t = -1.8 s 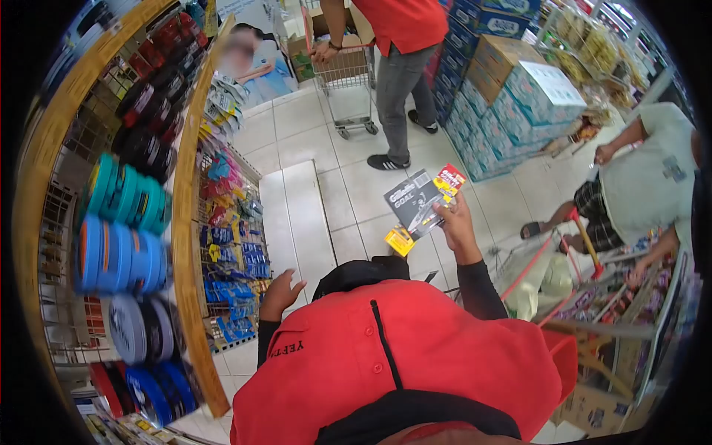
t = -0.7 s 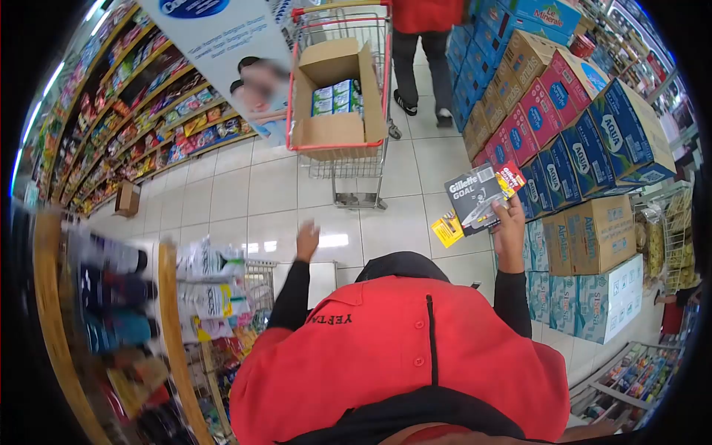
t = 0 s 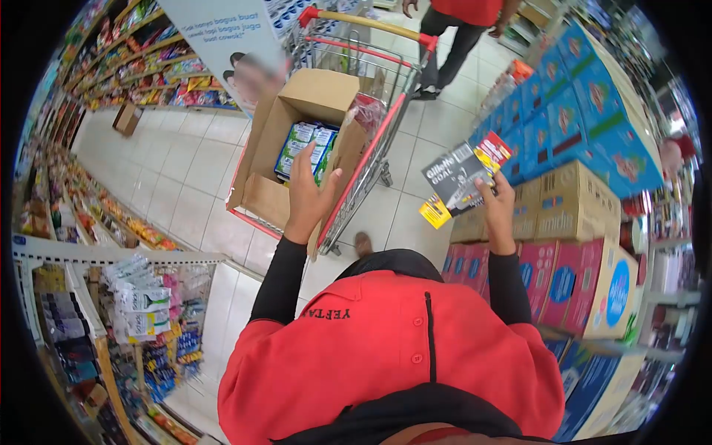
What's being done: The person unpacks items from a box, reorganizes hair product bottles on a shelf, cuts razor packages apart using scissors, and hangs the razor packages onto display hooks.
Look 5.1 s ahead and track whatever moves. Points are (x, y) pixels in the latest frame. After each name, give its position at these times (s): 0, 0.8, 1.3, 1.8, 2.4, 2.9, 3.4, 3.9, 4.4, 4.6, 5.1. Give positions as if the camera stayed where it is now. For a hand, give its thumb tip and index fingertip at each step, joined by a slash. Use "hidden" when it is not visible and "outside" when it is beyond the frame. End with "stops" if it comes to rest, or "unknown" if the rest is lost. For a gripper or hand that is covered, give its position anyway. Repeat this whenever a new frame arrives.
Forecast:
gray, red and yellow Gillette Goal razor cards: (463, 179) (431, 51) (385, 27) (379, 30) (349, 34) hidden hidden hidden hidden hidden hidden
open cardboard box: (298, 154) (298, 154) (298, 154) (304, 133) (291, 162) (291, 162) (291, 162) (295, 154) (305, 161) (299, 161) (296, 158)
clear plastic bag with red packaging: (368, 115) (370, 99) (360, 104) (376, 64) (362, 102) (343, 101) (348, 109) (350, 92) (355, 102) stops
left hand: (337, 167)/(313, 142) (370, 93)/(364, 103) (340, 100)/(338, 106) (324, 60)/(318, 65) (334, 105)/(332, 104) (325, 89)/(333, 89) (333, 90)/(336, 92) (302, 149)/(292, 145) (338, 192)/(300, 205) (324, 211)/(280, 229) unknown
right hand: (479, 179)/(482, 165) (442, 52)/(439, 45) (396, 28)/(395, 24) (390, 29)/(387, 26) (361, 35)/(363, 32) (349, 119)/(349, 119) (352, 97)/(350, 94) (317, 63)/(311, 60) (304, 188)/(303, 188) (306, 200)/(307, 198) (298, 205)/(295, 205)

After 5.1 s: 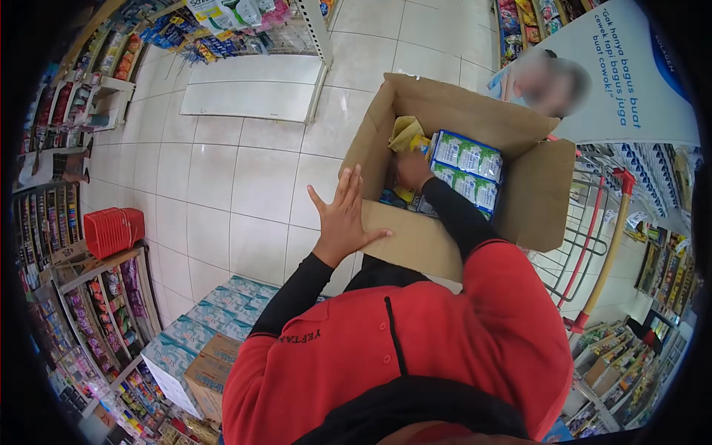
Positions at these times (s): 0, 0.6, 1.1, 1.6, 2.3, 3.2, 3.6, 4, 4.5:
yellow and red Gillette Goal II razor bag: (412, 161) (437, 221) (314, 289) (157, 276) (101, 207) (85, 126) (100, 131) (105, 139) (137, 106)
right hand: (405, 169)/(404, 164) (471, 213)/(464, 165) (375, 257)/(370, 250) (145, 274)/(149, 275) (84, 195)/(88, 187) (85, 94)/(86, 96) (99, 105)/(100, 106) (94, 122)/(96, 122) (146, 93)/(147, 94)

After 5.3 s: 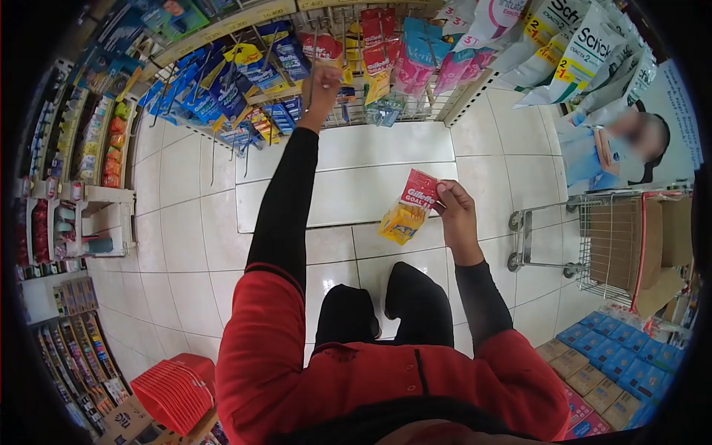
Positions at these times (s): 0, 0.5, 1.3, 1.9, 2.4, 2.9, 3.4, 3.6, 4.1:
yellow and red Gillette Goal II razor bag: (411, 207) (405, 207) (399, 167) (378, 117) (374, 135) (375, 178) (386, 171) (373, 123) (356, 105)
left hand: (336, 77)/(337, 71) (388, 93)/(377, 84) (371, 203)/(373, 183) (362, 153)/(355, 137) (358, 175)/(349, 154) (328, 218)/(345, 190) (336, 219)/(354, 200) (350, 228)/(360, 221) (362, 250)/(362, 247)
right hand: (441, 185)/(437, 188) (442, 184)/(435, 186) (418, 102)/(394, 102) (390, 83)/(378, 75) (385, 90)/(369, 81) (397, 111)/(362, 103) (401, 103)/(389, 96) (375, 74)/(377, 64) (348, 69)/(348, 57)

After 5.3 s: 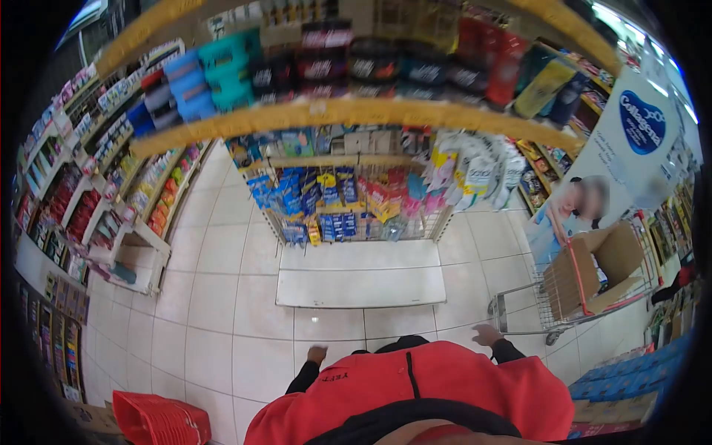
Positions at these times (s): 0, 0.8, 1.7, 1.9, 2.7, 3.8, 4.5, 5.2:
yellow Gatsby hair gel tube: (543, 89) (543, 89) (534, 82) (535, 80) (529, 76) (515, 82) (523, 83) (515, 69)
teal Gatsby hair gel tube: hidden (572, 104) (572, 104) (572, 104) (572, 104) (550, 84) (544, 87) (544, 87)
left hand: (327, 348)/(325, 340) (482, 215)/(484, 195) (517, 34)/(510, 23) (506, 32)/(501, 28) (523, 40)/(514, 30) (536, 42)/(532, 37) (548, 57)/(546, 39) (586, 100)/(595, 74)
right hand: (472, 340)/(472, 329) (599, 285)/(600, 280) (557, 61)/(553, 53) (559, 54)/(555, 49) (558, 52)/(551, 46) (574, 61)/(568, 57) (597, 89)/(601, 78) (570, 112)/(579, 97)

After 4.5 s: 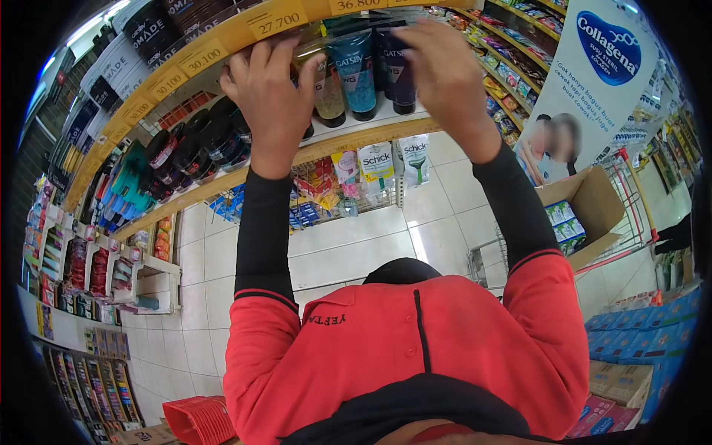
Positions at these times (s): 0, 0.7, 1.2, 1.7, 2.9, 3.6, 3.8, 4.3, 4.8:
shopping cart with red trim: (573, 231) (573, 231) (573, 231) (573, 231) (552, 266) (532, 280) stops
open cardboard box: (575, 220) (575, 220) (575, 220) (575, 220) (550, 255) (518, 283) (515, 287) (513, 288) (510, 282)
yellow Gatsby hair gel tube: (326, 89) (312, 79) (312, 79) (312, 79) (312, 79) hidden hidden hidden hidden
silver Gatsby hair gel tube: hidden (445, 59) (431, 63) (429, 63) (429, 63) hidden hidden hidden hidden
bundle of blue, green and white sachets: (565, 227) (565, 227) (565, 227) (565, 227) (565, 227) (565, 227) (516, 278) (526, 265) (513, 275)
left hand: (315, 59)/(298, 41) (421, 67)/(421, 25) (419, 67)/(416, 24) (437, 113)/(431, 73) (510, 285)/(530, 268) (452, 313)/(462, 308) (449, 316)/(458, 310) stops
right hand: (417, 51)/(409, 36) (431, 79)/(446, 51) (424, 91)/(440, 64) (509, 132)/(516, 124) (489, 300)/(496, 295) (466, 303)/(466, 302) (480, 304)/(480, 299) (518, 282)/(520, 277) (470, 304)/(470, 303)

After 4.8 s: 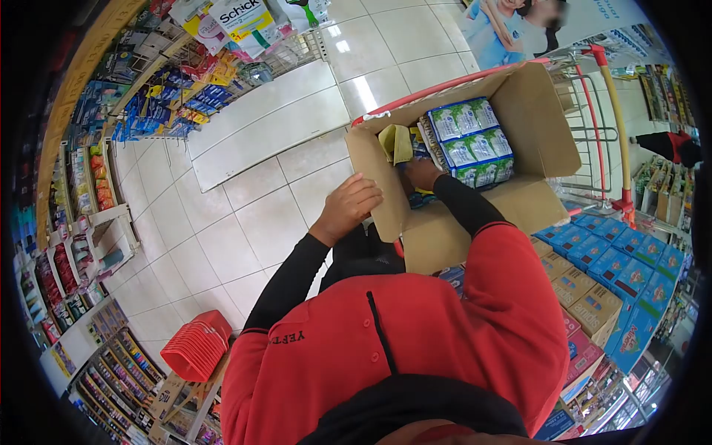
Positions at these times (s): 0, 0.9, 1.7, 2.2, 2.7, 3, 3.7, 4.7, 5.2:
open cardboard box: (458, 161) (458, 154) (455, 166) (463, 164) (472, 165) (472, 163) (470, 158) (472, 169) (430, 273)
bundle of blue, green and white sachets: (468, 144) (468, 144) (477, 136) (480, 145) (408, 173) (414, 180) (420, 178) stops
large blue card of razors: hidden hidden hidden hidden (487, 151) (487, 151) (476, 145) (525, 146) (510, 284)
left hand: (369, 210)/(382, 197) (372, 204)/(381, 196) (364, 208)/(375, 201) (371, 210)/(383, 205) (380, 213)/(391, 208) (380, 215)/(390, 209) (379, 213)/(390, 208) (383, 215)/(392, 210) (338, 253)/(337, 209)
right hand: (412, 176)/(412, 174) (401, 156)/(400, 155) (482, 154)/(486, 138) (517, 152)/(514, 143) (432, 193)/(426, 176) (433, 191)/(433, 177) (486, 153)/(499, 155) (533, 145)/(537, 137) (591, 309)/(603, 288)

